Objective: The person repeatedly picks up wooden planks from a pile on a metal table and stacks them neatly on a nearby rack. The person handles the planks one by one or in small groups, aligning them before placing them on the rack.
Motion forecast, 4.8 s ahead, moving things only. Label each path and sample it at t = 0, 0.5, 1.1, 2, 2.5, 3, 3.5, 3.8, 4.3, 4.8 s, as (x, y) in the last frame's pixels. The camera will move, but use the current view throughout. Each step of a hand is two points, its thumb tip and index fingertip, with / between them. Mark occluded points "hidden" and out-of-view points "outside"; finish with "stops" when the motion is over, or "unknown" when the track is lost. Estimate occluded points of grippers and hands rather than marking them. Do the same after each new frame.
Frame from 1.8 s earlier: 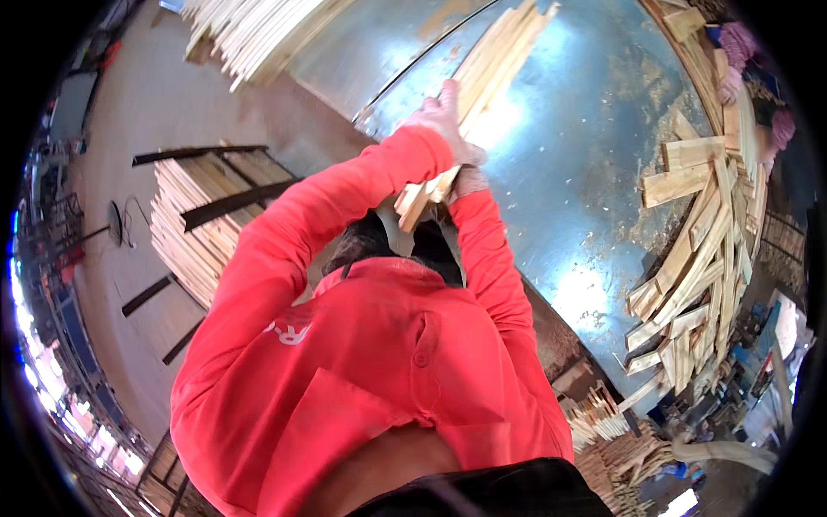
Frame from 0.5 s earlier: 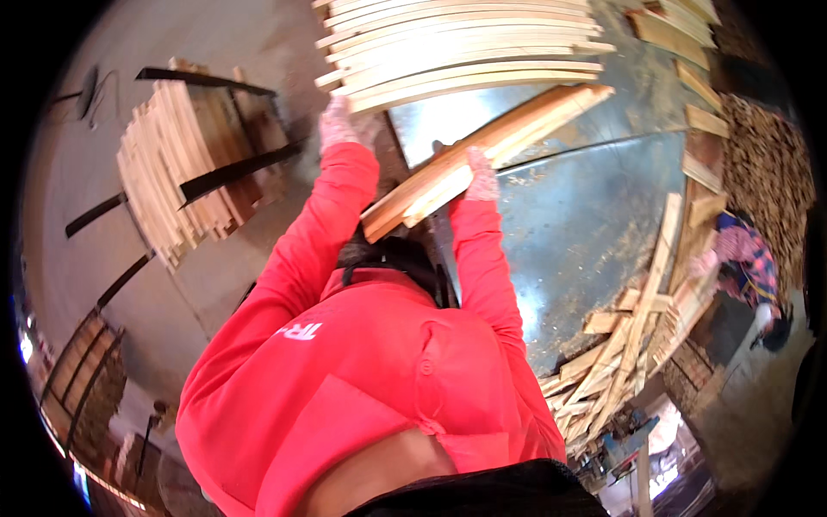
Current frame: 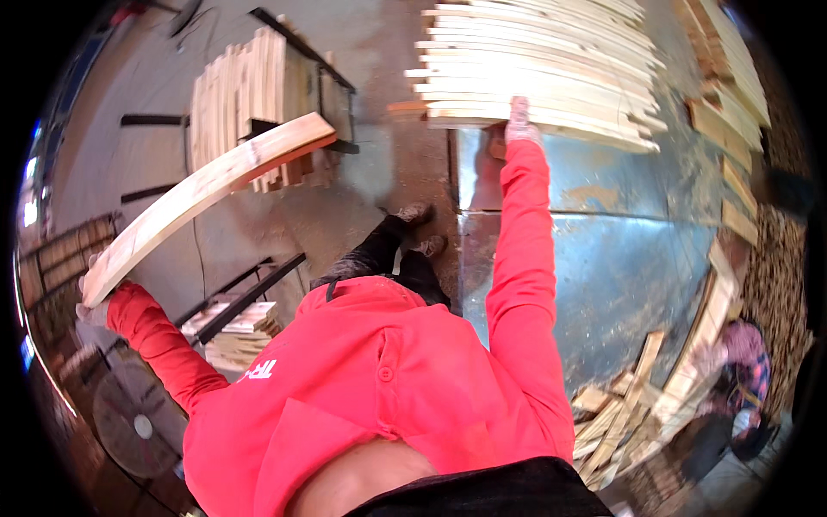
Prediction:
bundle of wooden planks: (540, 127) hidden hidden (557, 115) stops
curved plank with reddish edge: (200, 191) (166, 231) (210, 143) hidden hidden hidden hidden hidden hidden hidden
wooden plank with dark mark: hidden hidden hidden (665, 301) (662, 309) (636, 314) (578, 325) (569, 333) (635, 234) (677, 162)
curved yellowish plank: hidden hidden hidden (664, 331) (664, 331) (648, 313) (586, 341) (572, 327) (631, 241) (674, 172)
tan wooden plank: hidden hidden hidden hidden hidden hidden hidden hidden (655, 379) (662, 315)
left hand: (94, 255)/(101, 249) (140, 207)/(139, 205) (212, 163)/(212, 156) (443, 354)/(453, 343) (578, 345)/(573, 327) (605, 306)/(611, 327) (535, 332)/(517, 322) (514, 326)/(507, 309) (577, 257)/(574, 231) (632, 191)/(632, 165)
right hand: (511, 97)/(527, 130) (267, 287)/(258, 228) (239, 231)/(251, 205) (599, 341)/(613, 345) (621, 341)/(618, 328) (619, 344)/(628, 344) (555, 359)/(546, 353) (520, 354)/(525, 343) (560, 409)/(574, 412) (647, 342)/(667, 345)

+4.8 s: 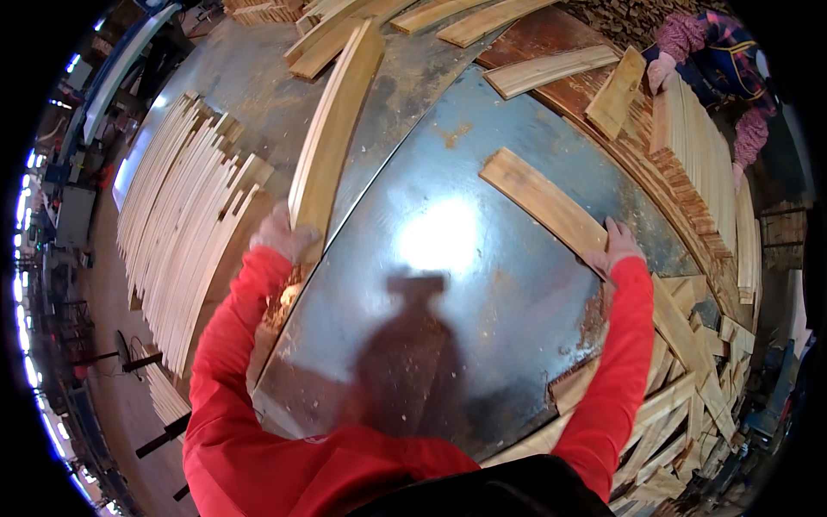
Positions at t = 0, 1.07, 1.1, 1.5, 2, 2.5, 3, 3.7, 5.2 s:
tan wooden plank: (558, 213) (436, 309) (455, 314) (456, 341) (423, 368) (456, 408) hidden hidden hidden
wide tan wooden plank: hidden (621, 279) (640, 294) (580, 342) (495, 400) (447, 394) (438, 387) (371, 34) hidden
pale wooden plank: (576, 393) (576, 393) (576, 393) (576, 393) (576, 393) (576, 393) (621, 359) hidden (499, 367)
pale streaked wooden plank: (625, 393) (625, 393) (625, 393) (625, 393) (625, 393) (625, 393) (639, 365) hidden (514, 369)
left hand: (311, 229)/(294, 210) (410, 331)/(441, 322) (418, 352)/(452, 347) (444, 362)/(441, 349) (423, 379)/(451, 382) (416, 426)/(432, 410) (390, 456)/(400, 426) (328, 73)/(318, 65) (476, 433)/(462, 409)
right hand: (584, 255)/(616, 216) (568, 290)/(602, 301) (583, 284)/(626, 303) (557, 377)/(560, 366) (474, 436)/(495, 410) (483, 454)/(526, 450) (556, 428)/(600, 432) (557, 451)/(598, 449) (462, 458)/(495, 430)

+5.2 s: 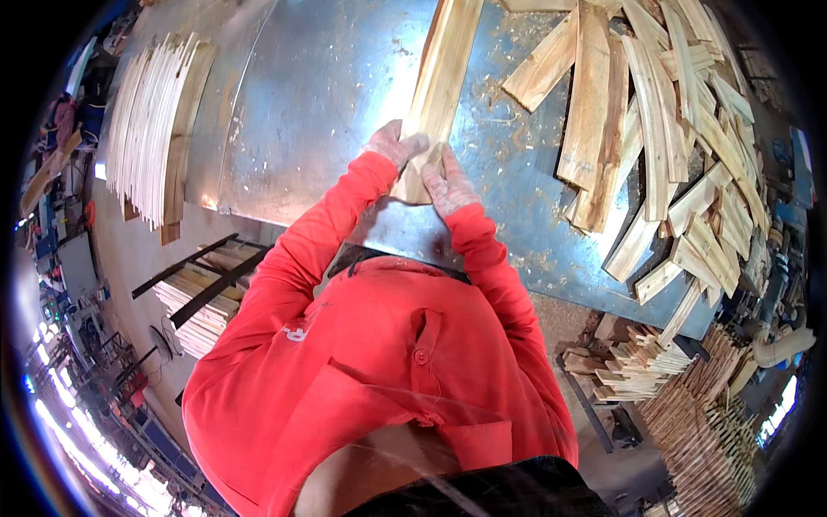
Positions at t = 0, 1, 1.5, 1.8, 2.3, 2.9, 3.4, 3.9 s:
bundle of wooden planks: (181, 129) (181, 129) (181, 129) (181, 129) (181, 129) (181, 129) (188, 137) (149, 368)
pale wooden plank: (437, 90) (391, 124) (396, 98) (303, 158) (172, 346) (207, 322) hidden hidden
pale streaked wooden plank: (450, 84) (492, 110) (495, 86) stops
left hand: (423, 138)/(407, 130) (403, 180)/(405, 162) (370, 169)/(343, 116) (300, 203)/(226, 175) (210, 338)/(190, 346) (235, 325)/(236, 326) (177, 213)/(182, 213) (209, 411)/(209, 399)
right hand: (420, 175)/(451, 144) (481, 176)/(520, 160) (457, 184)/(464, 154) (398, 211)/(381, 181) (199, 331)/(188, 313) (262, 227)/(265, 210) (185, 152)/(213, 131) (201, 150)/(208, 138)

